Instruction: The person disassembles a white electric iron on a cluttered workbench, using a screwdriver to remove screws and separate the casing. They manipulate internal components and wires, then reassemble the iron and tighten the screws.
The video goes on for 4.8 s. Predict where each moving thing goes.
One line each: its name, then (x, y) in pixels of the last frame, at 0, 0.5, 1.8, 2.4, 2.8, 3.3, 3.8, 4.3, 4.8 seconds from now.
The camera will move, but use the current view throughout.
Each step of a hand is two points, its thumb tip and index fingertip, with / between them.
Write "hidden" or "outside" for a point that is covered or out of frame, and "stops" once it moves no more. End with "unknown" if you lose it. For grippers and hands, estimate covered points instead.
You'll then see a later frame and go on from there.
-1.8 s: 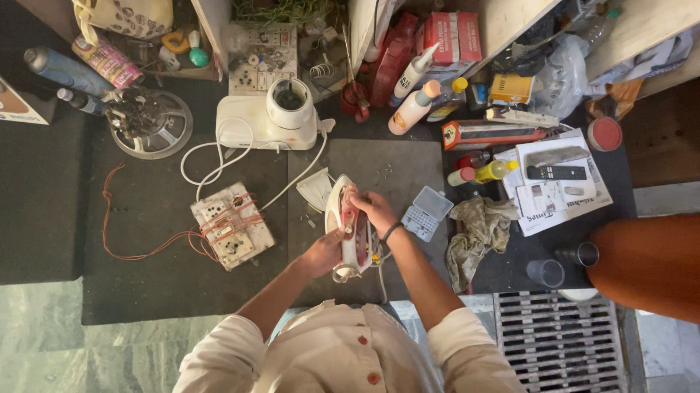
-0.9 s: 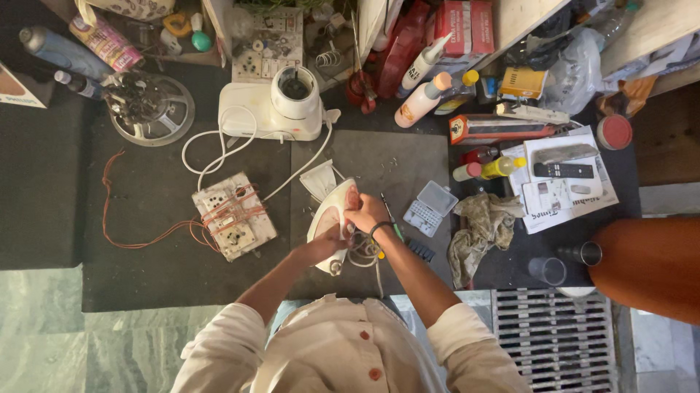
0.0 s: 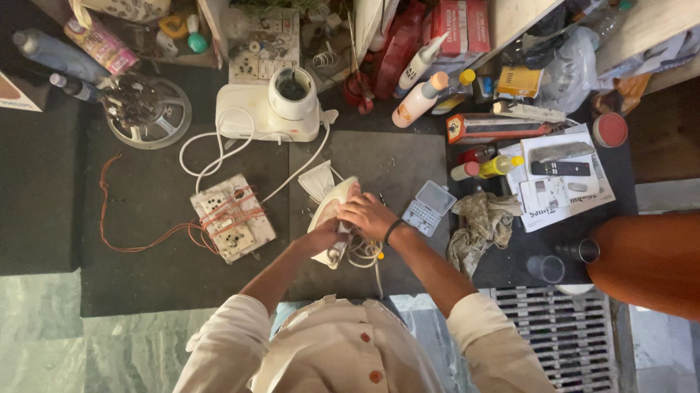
white and pink electric iron: (334, 223) (335, 223) (338, 224) (347, 221) (346, 223) (341, 227) (330, 231) (338, 237) (341, 238)
left hand: (350, 239)/(352, 227) (352, 240)/(354, 232) (344, 255)/(350, 237) (353, 252)/(354, 236) (353, 258)/(355, 237) (333, 201)/(332, 193) (345, 193)/(339, 183) (354, 196)/(337, 190) (360, 200)/(344, 192)
right hand: (354, 229)/(339, 217) (353, 229)/(345, 222) (360, 219)/(366, 192) (372, 204)/(375, 201) (382, 206)/(381, 206) (372, 207)/(370, 205) (342, 228)/(349, 203) (350, 235)/(366, 201) (365, 219)/(365, 218)

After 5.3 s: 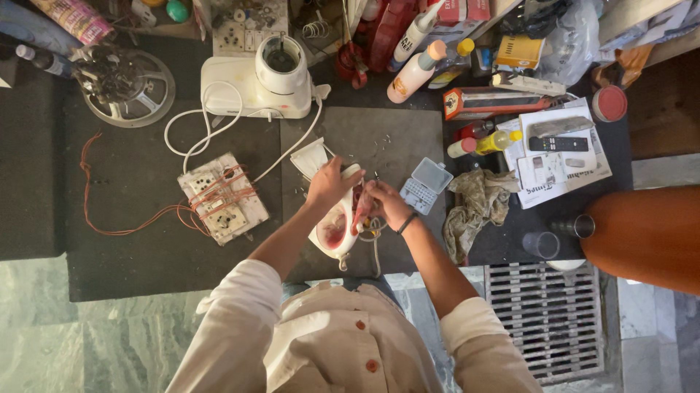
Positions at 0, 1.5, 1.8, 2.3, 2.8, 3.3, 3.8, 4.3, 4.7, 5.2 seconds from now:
white and pink electric iron: (338, 218) (334, 212) (331, 208) (329, 211) (333, 214) (331, 217) (330, 220) (331, 218) (331, 207) (329, 207)
left hand: (362, 175)/(343, 167) (356, 163)/(343, 165) (347, 168)/(346, 164) (341, 208)/(336, 189) (341, 222)/(334, 203) (342, 225)/(337, 196) (341, 225)/(340, 198) (341, 222)/(334, 192) (336, 211)/(325, 182) (337, 209)/(328, 184)
right hand: (371, 185)/(369, 193) (362, 172)/(352, 181) (362, 173)/(353, 179) (362, 179)/(355, 184) (357, 179)/(351, 181) (357, 184)/(356, 183) (352, 220)/(338, 201) (357, 203)/(362, 186) (374, 215)/(378, 205) (366, 229)/(369, 226)

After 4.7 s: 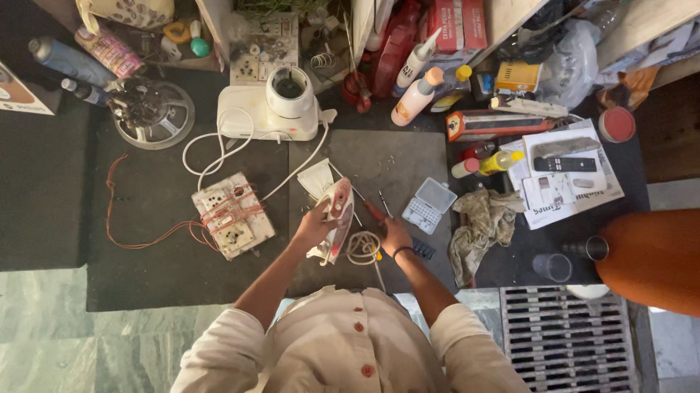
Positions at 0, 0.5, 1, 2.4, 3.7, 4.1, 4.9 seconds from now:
yellow-handled screwdriver: (374, 249) (374, 249) (371, 241) (372, 220) (368, 217) (365, 210) (355, 203)
right hand: (376, 231)/(381, 222) (369, 245)/(372, 242) (374, 246)/(377, 234) (371, 227)/(370, 217) (364, 223)/(365, 216) (360, 217)/(366, 212) (353, 212)/(361, 204)

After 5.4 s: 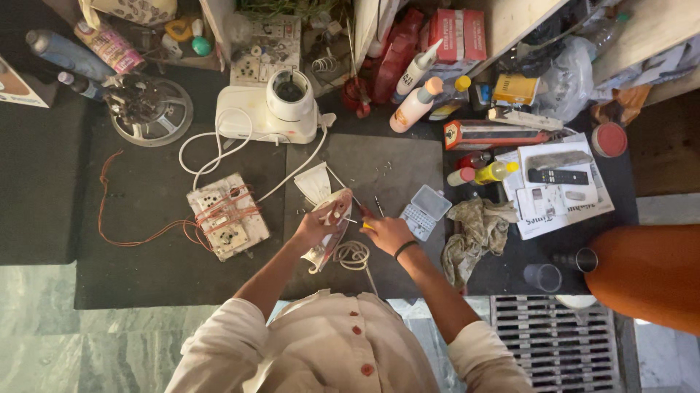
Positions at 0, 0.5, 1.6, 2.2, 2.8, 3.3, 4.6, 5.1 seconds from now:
right hand: (362, 232)/(365, 224) (360, 237)/(352, 218) stops

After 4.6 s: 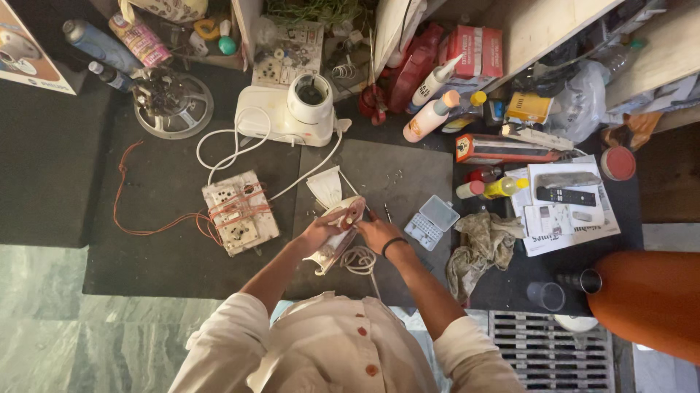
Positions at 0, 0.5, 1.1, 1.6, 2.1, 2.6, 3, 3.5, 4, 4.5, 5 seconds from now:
yellow-handled screwdriver: hidden hidden (357, 233) (361, 233) (362, 229) (370, 225) (376, 221) (379, 210) (379, 206) hidden hidden

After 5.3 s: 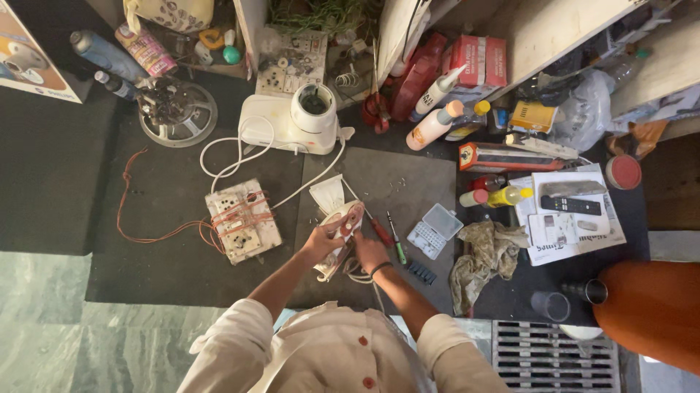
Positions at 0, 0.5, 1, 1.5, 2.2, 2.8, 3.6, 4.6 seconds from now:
yellow-handled screwdriver: hidden (386, 245) (385, 248) (378, 236) (374, 240) (377, 244) (370, 235) (374, 234)
left hand: (340, 243)/(347, 218) (344, 245)/(350, 220) (344, 248)/(352, 222) (344, 247)/(345, 221) (349, 248)/(349, 222) (361, 254)/(364, 248) (355, 249)/(350, 231) (360, 234)/(355, 215)
right hand: (358, 243)/(357, 232) (362, 241)/(364, 241) (362, 244)/(362, 242) (368, 237)/(373, 233) (347, 228)/(364, 217) (360, 234)/(362, 245) (358, 234)/(360, 235) (369, 232)/(373, 227)

